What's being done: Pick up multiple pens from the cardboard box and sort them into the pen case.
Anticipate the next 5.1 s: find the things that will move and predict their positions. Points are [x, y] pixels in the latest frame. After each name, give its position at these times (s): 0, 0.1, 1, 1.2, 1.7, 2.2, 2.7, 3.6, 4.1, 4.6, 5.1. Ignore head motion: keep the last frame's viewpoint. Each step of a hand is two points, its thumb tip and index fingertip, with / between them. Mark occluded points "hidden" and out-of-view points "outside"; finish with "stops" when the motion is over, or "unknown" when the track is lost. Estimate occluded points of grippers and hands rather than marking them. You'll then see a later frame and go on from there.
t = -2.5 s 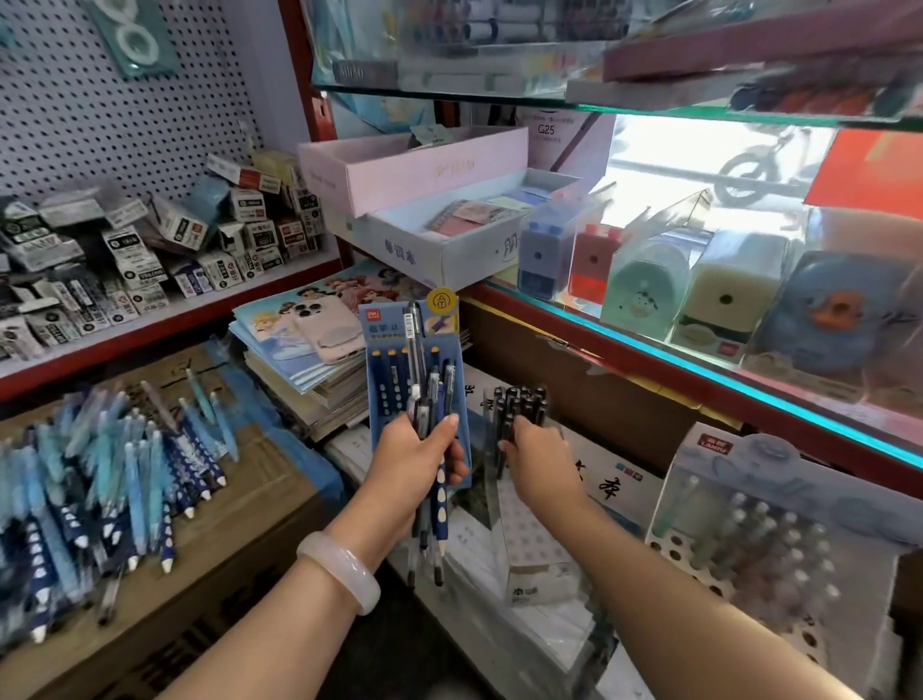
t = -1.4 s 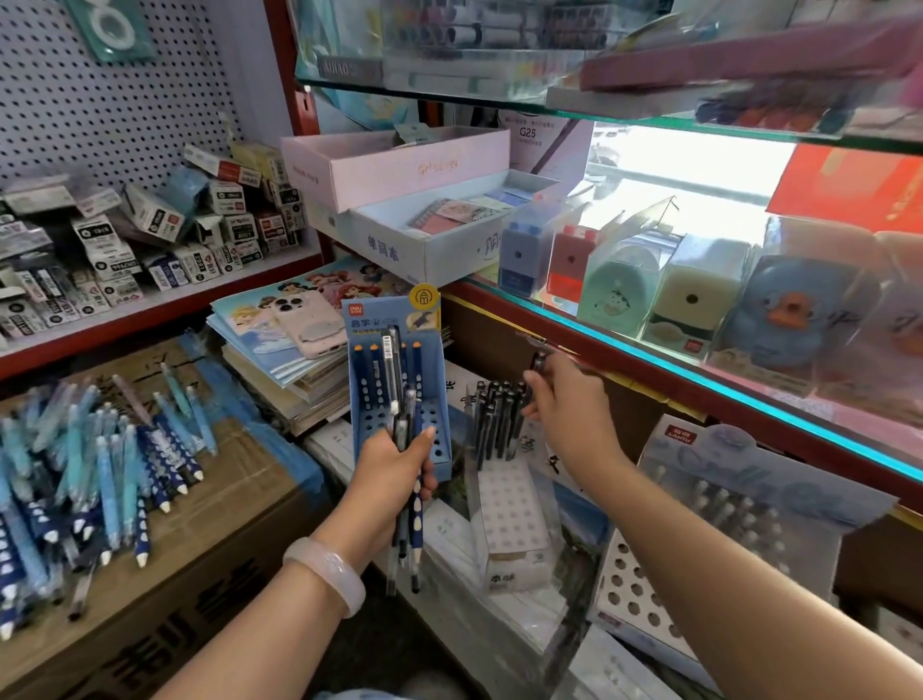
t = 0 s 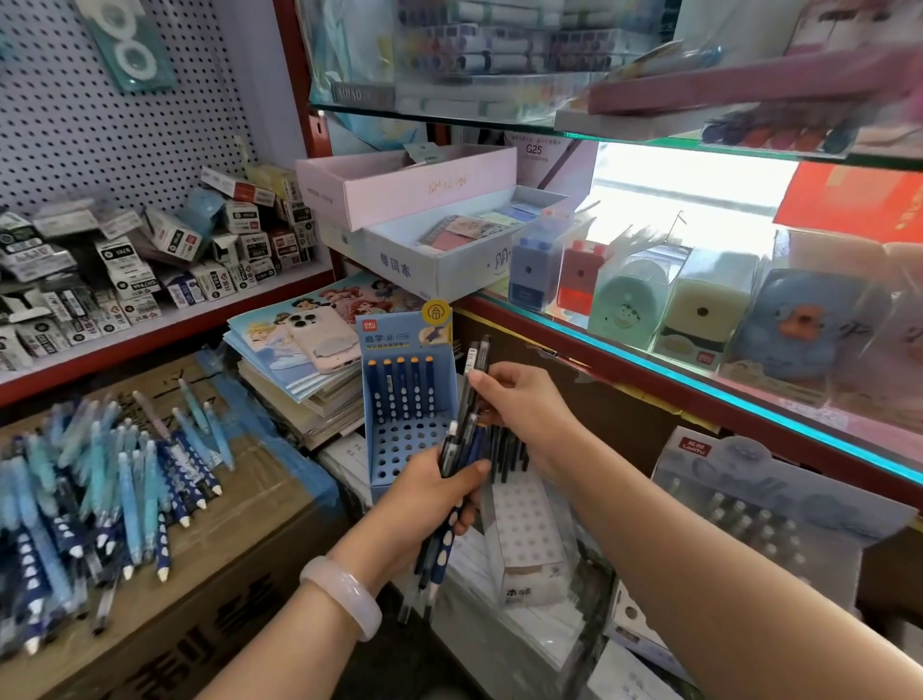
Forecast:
bunch of assorted pens: [448, 483] [448, 487] [422, 480] [422, 479] [425, 480] [447, 482] [422, 500] [414, 493] [423, 496] [430, 508] [407, 509]
black gel pen: [473, 390] [484, 386] [530, 433] [529, 433] [527, 437] hidden hidden hidden hidden hidden hidden
black gel pen with white label: [464, 393] [461, 393] [426, 392] [426, 391] [427, 392] [467, 386] [540, 357] [538, 447] [531, 441] hidden hidden
black gel pen: hidden hidden hidden hidden hidden hidden hidden hidden [415, 477] [439, 469] [529, 417]
left hand: [487, 461]/[480, 473] [483, 456]/[485, 464] [453, 441]/[449, 457] [454, 442]/[450, 456] [455, 442]/[451, 458] [486, 452]/[477, 464] [456, 440]/[461, 443] [442, 435]/[445, 444] [451, 437]/[455, 444] [472, 444]/[470, 457] [432, 441]/[432, 452]
right hand: [470, 368]/[461, 384] [486, 359]/[477, 368] [522, 421]/[534, 416] [518, 427]/[531, 418] [524, 413]/[523, 401] [489, 365]/[482, 365] [558, 308]/[562, 299] [539, 429]/[545, 413] [533, 422]/[540, 401] [453, 397]/[445, 401] [559, 343]/[551, 350]

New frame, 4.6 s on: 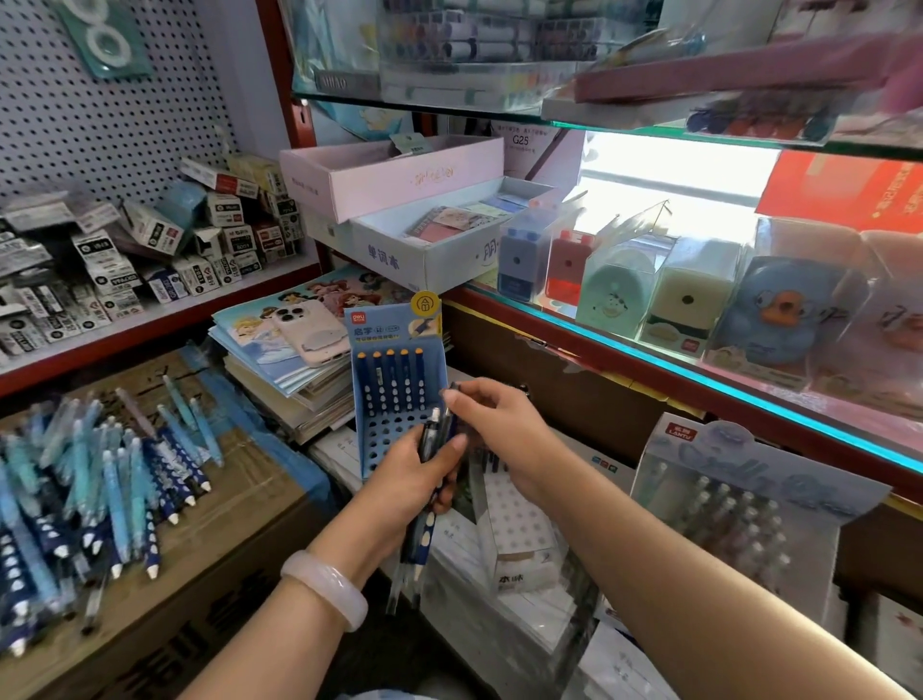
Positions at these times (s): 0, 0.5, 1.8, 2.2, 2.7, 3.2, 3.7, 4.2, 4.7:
bunch of assorted pens: [423, 498] [400, 500] [407, 499] [408, 495] [417, 498] [419, 504] [408, 496] [401, 490] [428, 492]
black gel pen: [431, 459] [520, 406] hidden hidden hidden hidden hidden hidden hidden
black gel pen: hidden hidden hidden [418, 459] [427, 467] [490, 407] [519, 434] [502, 451] hidden
black gel pen: hidden hidden hidden hidden hidden [427, 537] [410, 518] [420, 476] [450, 463]
navy spotted pencil with orange cap: hidden hidden hidden hidden hidden [422, 501] [419, 504] [407, 476] [434, 499]
teal pen with white top: hidden hidden hidden hidden [414, 470] [412, 494] [402, 489] [398, 493] [420, 485]
left hand: [463, 434]/[462, 446] [424, 432]/[423, 443] [434, 440]/[437, 433] [447, 443]/[440, 428] [453, 443]/[450, 423] [445, 428]/[442, 452] [428, 436]/[434, 443] [429, 426]/[438, 430] [452, 436]/[457, 437]
right hand: [444, 388]/[436, 392] [548, 332]/[540, 339] [409, 424]/[421, 435] [430, 408]/[430, 416] [420, 410]/[429, 427] [525, 357]/[513, 357] [522, 402]/[529, 405] [502, 432]/[514, 443] [465, 431]/[454, 434]

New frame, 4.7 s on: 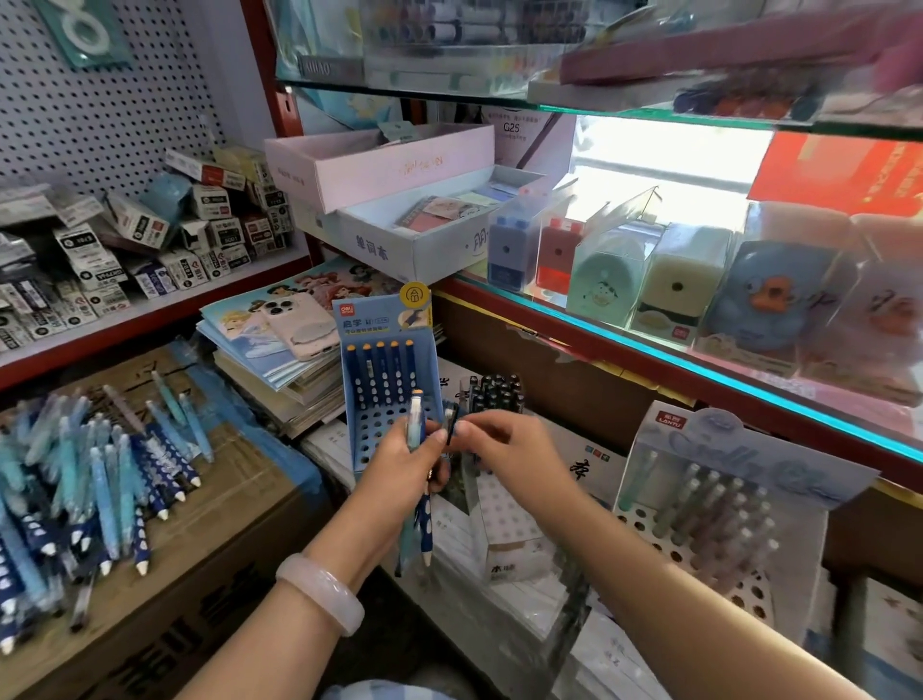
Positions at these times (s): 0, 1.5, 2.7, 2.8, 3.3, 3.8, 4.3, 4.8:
bunch of assorted pens: [418, 483] [397, 479] hidden hidden hidden hidden hidden hidden
black gel pen: [440, 455] [510, 434] hidden hidden hidden hidden hidden hidden
navy spotted pencil with orange cap: [424, 491] [406, 467] [430, 353] [431, 357] [425, 359] [424, 369] stops
teal pen with white top: [410, 476] [389, 486] [321, 466] [330, 464] [347, 448] [345, 453] [363, 435] [648, 409]
left hand: [441, 427]/[447, 428] [414, 425]/[425, 414] [322, 401]/[329, 414] [329, 398]/[336, 411] [351, 393]/[358, 399] [366, 404]/[360, 409] [376, 396]/[386, 389] [556, 440]/[540, 418]
right hand: [454, 422]/[443, 425] [508, 414]/[515, 430] [443, 319]/[443, 320] [435, 327]/[438, 329] [421, 328]/[428, 334] [420, 346]/[428, 349] [398, 340]/[400, 358] [664, 337]/[669, 344]

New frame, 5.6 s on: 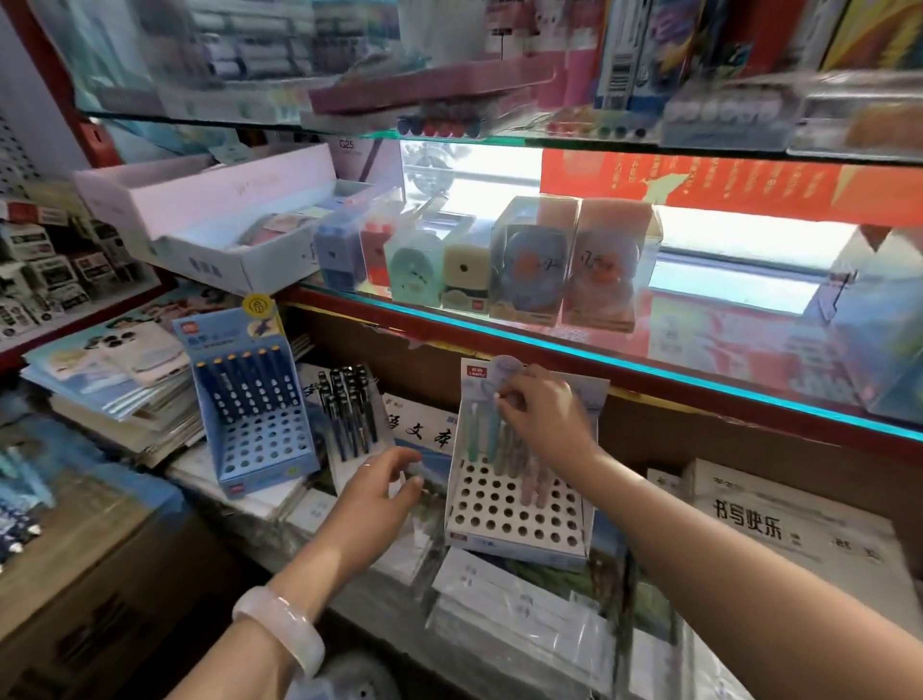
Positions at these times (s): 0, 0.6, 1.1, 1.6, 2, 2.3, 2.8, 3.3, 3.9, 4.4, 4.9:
left hand: [420, 468]/[428, 447] [417, 467]/[425, 449] [419, 474]/[428, 456] [408, 459]/[418, 438] [145, 456]/[148, 426] outside outside outside outside outside outside
right hand: [498, 394]/[498, 393] [503, 398]/[498, 398] [496, 407]/[489, 395] [500, 399]/[484, 395] [293, 420]/[288, 382] outside outside outside outside outside outside

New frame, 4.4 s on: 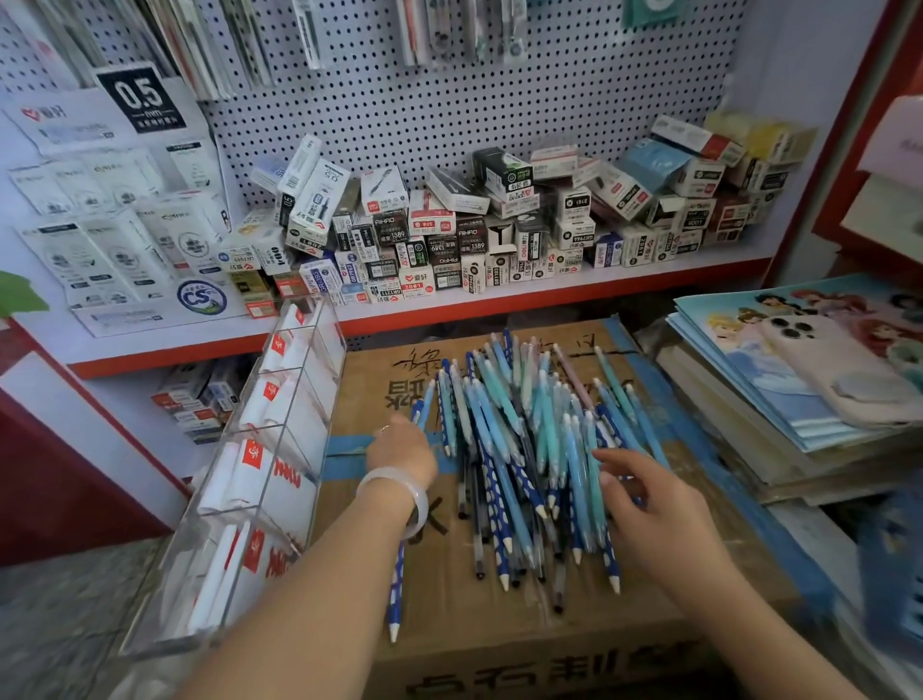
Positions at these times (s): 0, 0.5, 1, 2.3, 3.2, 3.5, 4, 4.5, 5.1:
bunch of blue and black pens: [408, 469] [384, 442] [480, 429] outside [920, 525] outside outside hidden hidden
navy spotted pencil with orange cap: [398, 563] [397, 522] [504, 546] outside outside outside outside stops
light blue pen: [421, 419] [408, 391] [496, 345] [889, 394] [893, 412] outside hidden hidden hidden
navy spotted pencil with orange cap: hidden hidden hidden [876, 563] [861, 555] outside outside hidden hidden
left hand: [405, 452]/[394, 430] [390, 420]/[376, 417] [490, 391]/[476, 389] [907, 464]/[891, 469] [909, 474]/[885, 475] outside outside unknown
right hand: [601, 463]/[589, 436] [606, 469]/[594, 441] [521, 486]/[507, 515] outside outside outside unknown

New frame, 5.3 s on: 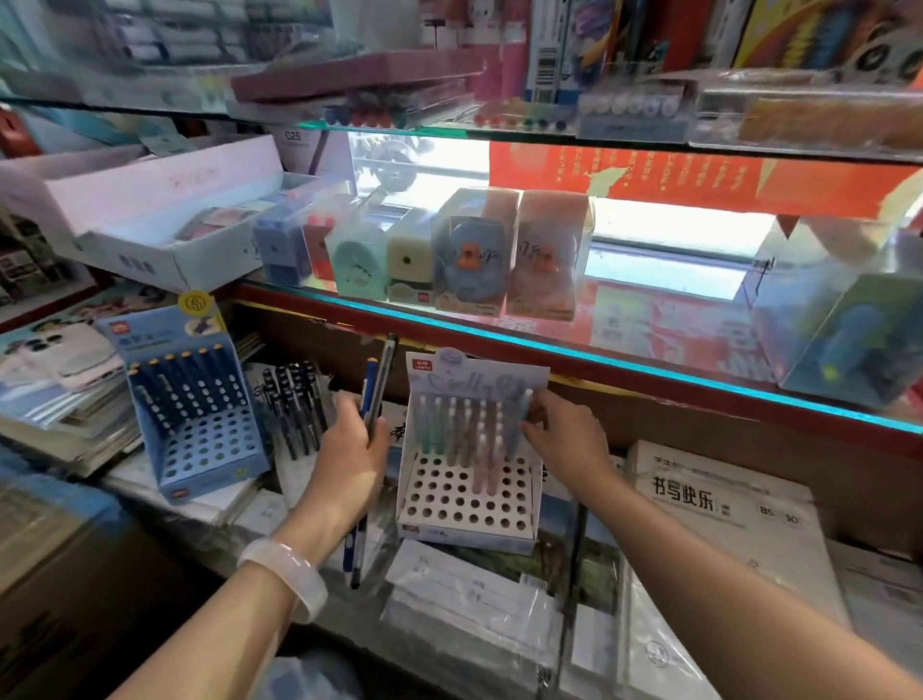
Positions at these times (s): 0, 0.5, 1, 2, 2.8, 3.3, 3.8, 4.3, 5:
bunch of blue and black pens: [366, 459] [366, 463] [356, 470] [221, 469] [168, 492] [186, 489] [206, 486] hidden hidden
black gel pen: [379, 390] [379, 400] [370, 402] [384, 355] [318, 394] [323, 415] hidden hidden hidden
black gel pen: hidden hidden hidden [204, 532] [161, 532] [188, 509] [211, 502] [286, 402] [294, 416]
navy spotted pencil with orange cap: [359, 465] [360, 470] [351, 474] [226, 468] [174, 484] [186, 486] [206, 481] [184, 492] [176, 487]
left hand: [384, 405]/[377, 404] [384, 411]/[382, 410] [372, 413]/[370, 410] [252, 399]/[254, 402] [199, 414]/[203, 422] [196, 417]/[212, 422] [213, 421]/[232, 414] [181, 428]/[196, 432] [188, 436]/[191, 432]
right hand: [516, 413]/[516, 400] [517, 427]/[516, 426] [529, 436]/[518, 438] [398, 337]/[390, 339] [324, 382]/[322, 394] [320, 402]/[328, 400] [227, 410]/[221, 430] [328, 346]/[320, 350] [300, 392]/[307, 399]

